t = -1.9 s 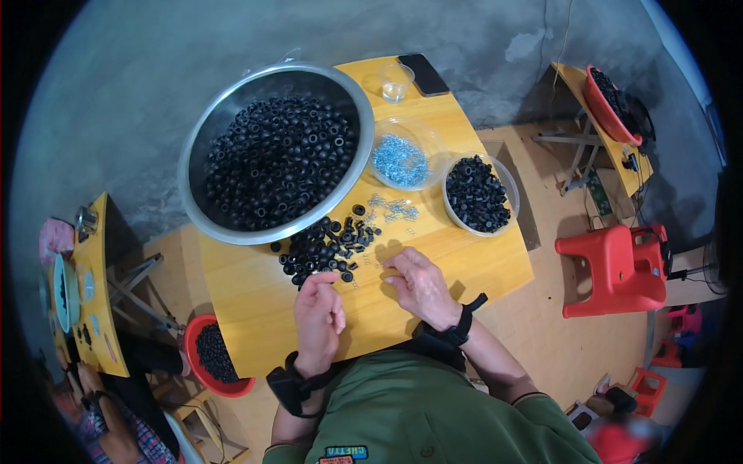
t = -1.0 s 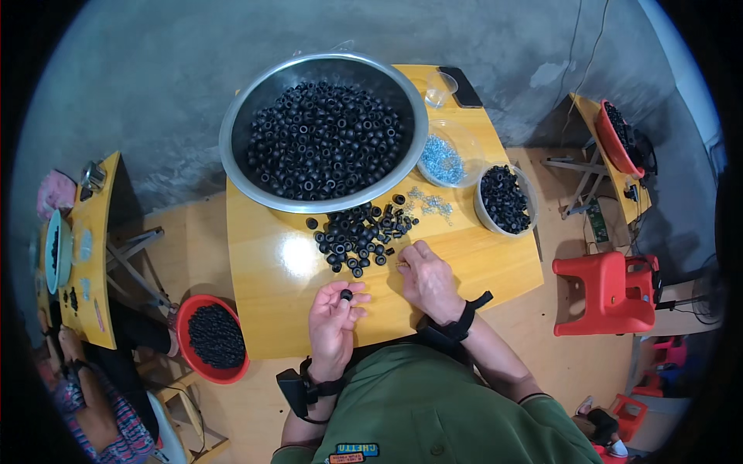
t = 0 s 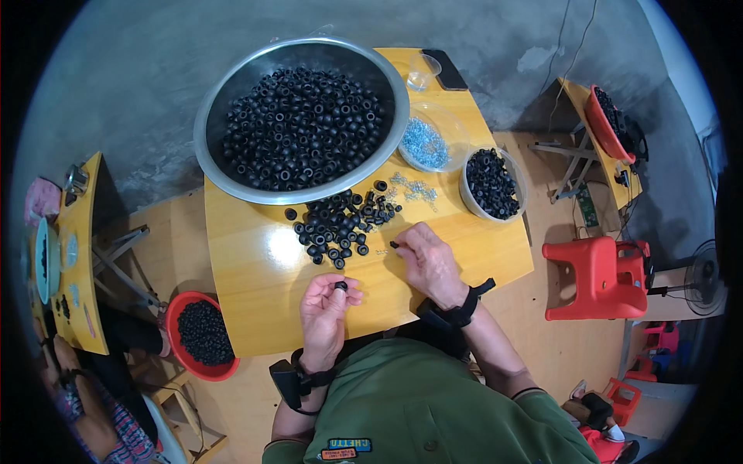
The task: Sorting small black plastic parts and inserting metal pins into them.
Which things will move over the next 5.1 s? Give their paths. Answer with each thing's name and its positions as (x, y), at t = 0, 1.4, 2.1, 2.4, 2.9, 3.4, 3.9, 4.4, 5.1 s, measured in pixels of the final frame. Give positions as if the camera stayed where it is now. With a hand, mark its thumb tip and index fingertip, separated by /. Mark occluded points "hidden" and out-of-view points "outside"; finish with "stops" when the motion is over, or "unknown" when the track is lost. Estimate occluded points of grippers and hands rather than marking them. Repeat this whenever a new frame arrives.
round black plastic shell: (340, 287) (370, 304) (351, 288) (356, 289) (374, 301) (378, 301) (364, 288) (368, 290) (367, 295)
small black plastic plunger: (394, 245) (398, 241) (393, 240) (392, 258) (390, 297) (385, 298) (376, 286) (373, 288) (369, 295)
small metal spring pin: hidden (380, 307) (353, 287) (357, 288) (377, 301) hidden hidden hidden hidden
left hand: (341, 289)/(342, 278) (371, 308)/(367, 295) (353, 291)/(351, 279) (355, 292)/(354, 280) (376, 303)/(375, 294) (380, 305)/(378, 295) (367, 291)/(365, 282) (370, 294)/(369, 284) (369, 299)/(368, 290)
right hand: (407, 249)/(405, 244) (394, 307)/(387, 300) (403, 244)/(403, 236) (401, 263)/(399, 255) (393, 300)/(389, 293) (391, 300)/(387, 294) (382, 288)/(381, 284) (381, 289)/(378, 285) (376, 296)/(379, 295)

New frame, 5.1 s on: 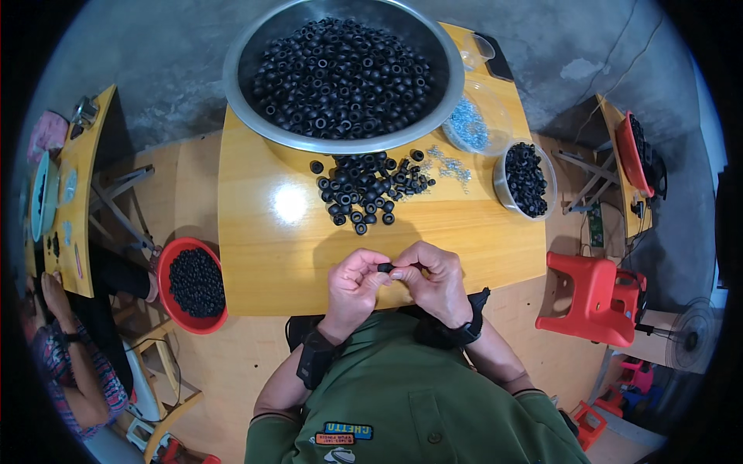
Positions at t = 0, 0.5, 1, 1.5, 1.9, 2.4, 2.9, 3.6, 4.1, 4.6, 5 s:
round black plastic shell: (384, 268) (362, 258) (304, 252) (340, 258) (369, 263) (395, 276) (402, 277) (410, 288) (416, 290) (409, 294) (398, 295)
small black plastic plunger: (390, 268) (367, 257) (309, 257) (347, 260) (378, 261) (412, 277) (422, 277) (425, 289) (430, 291) hidden hidden
left hand: (385, 272)/(386, 263) (362, 263)/(363, 251) (297, 256)/(304, 244) (312, 258)/(317, 249) (366, 268)/(367, 257) (397, 282)/(395, 269) (405, 282)/(400, 271) (410, 290)/(408, 280) (415, 293)/(415, 283) (413, 298)/(411, 289) (417, 300)/(400, 292)
right hand: (394, 270)/(399, 270) (391, 258)/(389, 251) (362, 260)/(353, 235) (362, 254)/(353, 242) (449, 187)/(449, 178) (414, 280)/(412, 271) (422, 280)/(420, 271) (425, 287)/(426, 283) (428, 293)/(432, 292) (420, 297)/(424, 295) (405, 301)/(400, 304)

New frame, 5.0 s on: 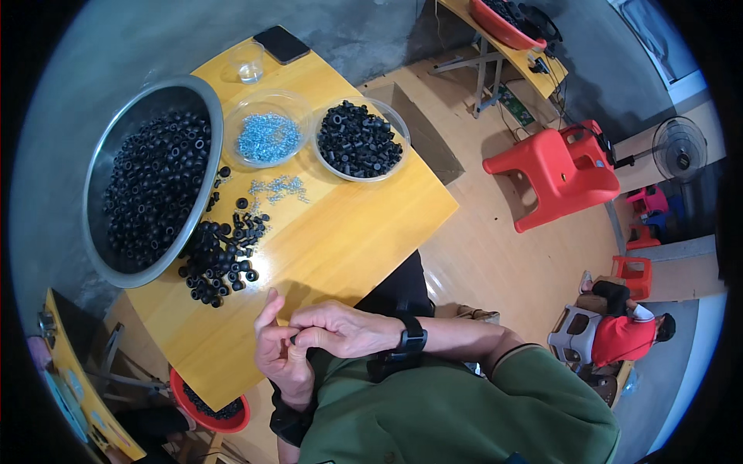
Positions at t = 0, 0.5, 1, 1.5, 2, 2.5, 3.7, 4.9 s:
round black plastic shell: (293, 339) (281, 343) (225, 400) (195, 429) hidden hidden hidden hidden
round black plastic shell: (252, 275) (252, 275) (252, 275) (252, 275) (252, 275) (252, 275) (263, 318) (273, 322)
small metal spring pin: hidden hidden hidden hidden hidden hidden (289, 304) (278, 317)
left hand: (309, 334)/(296, 333) (292, 341)/(285, 332) (286, 337)/(276, 316) (198, 431)/(189, 424) (197, 374)/(194, 358) (257, 313)/(247, 300) (259, 320)/(263, 305) (279, 323)/(278, 312)
right hand: (299, 341)/(304, 342) (286, 339)/(283, 343) (276, 332)/(275, 339) (279, 323)/(274, 311) (278, 263)/(263, 247) (288, 259)/(273, 249) (298, 298)/(296, 296) (295, 279)/(281, 272)

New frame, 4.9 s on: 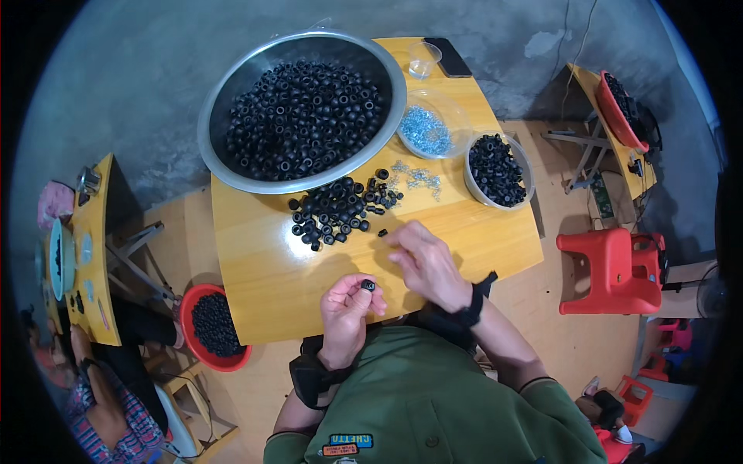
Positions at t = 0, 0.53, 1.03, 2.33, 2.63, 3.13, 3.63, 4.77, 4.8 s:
round black plastic shell: (368, 285) (369, 289) (380, 294) (390, 297) (394, 302) (392, 308) (390, 309) (394, 315) (396, 316)
small black plastic plunger: (382, 233) (394, 275) (392, 293) (400, 296) (401, 302) hidden hidden hidden hidden
small metal spring pin: (370, 284) (370, 287) (385, 294) hidden hidden hidden hidden hidden hidden
left hand: (369, 289)/(372, 279) (369, 291)/(372, 283) (381, 295)/(382, 290) (391, 300)/(388, 293) (397, 304)/(392, 297) (395, 308)/(393, 301) (396, 308)/(396, 301) (402, 315)/(395, 307) (403, 316)/(395, 306)
right hand: (401, 258)/(394, 246) (397, 277)/(391, 272) (401, 292)/(391, 286) (409, 293)/(404, 290) (409, 298)/(409, 300) (400, 311)/(399, 302) (397, 310)/(380, 303) (401, 317)/(397, 311) (403, 318)/(396, 311)

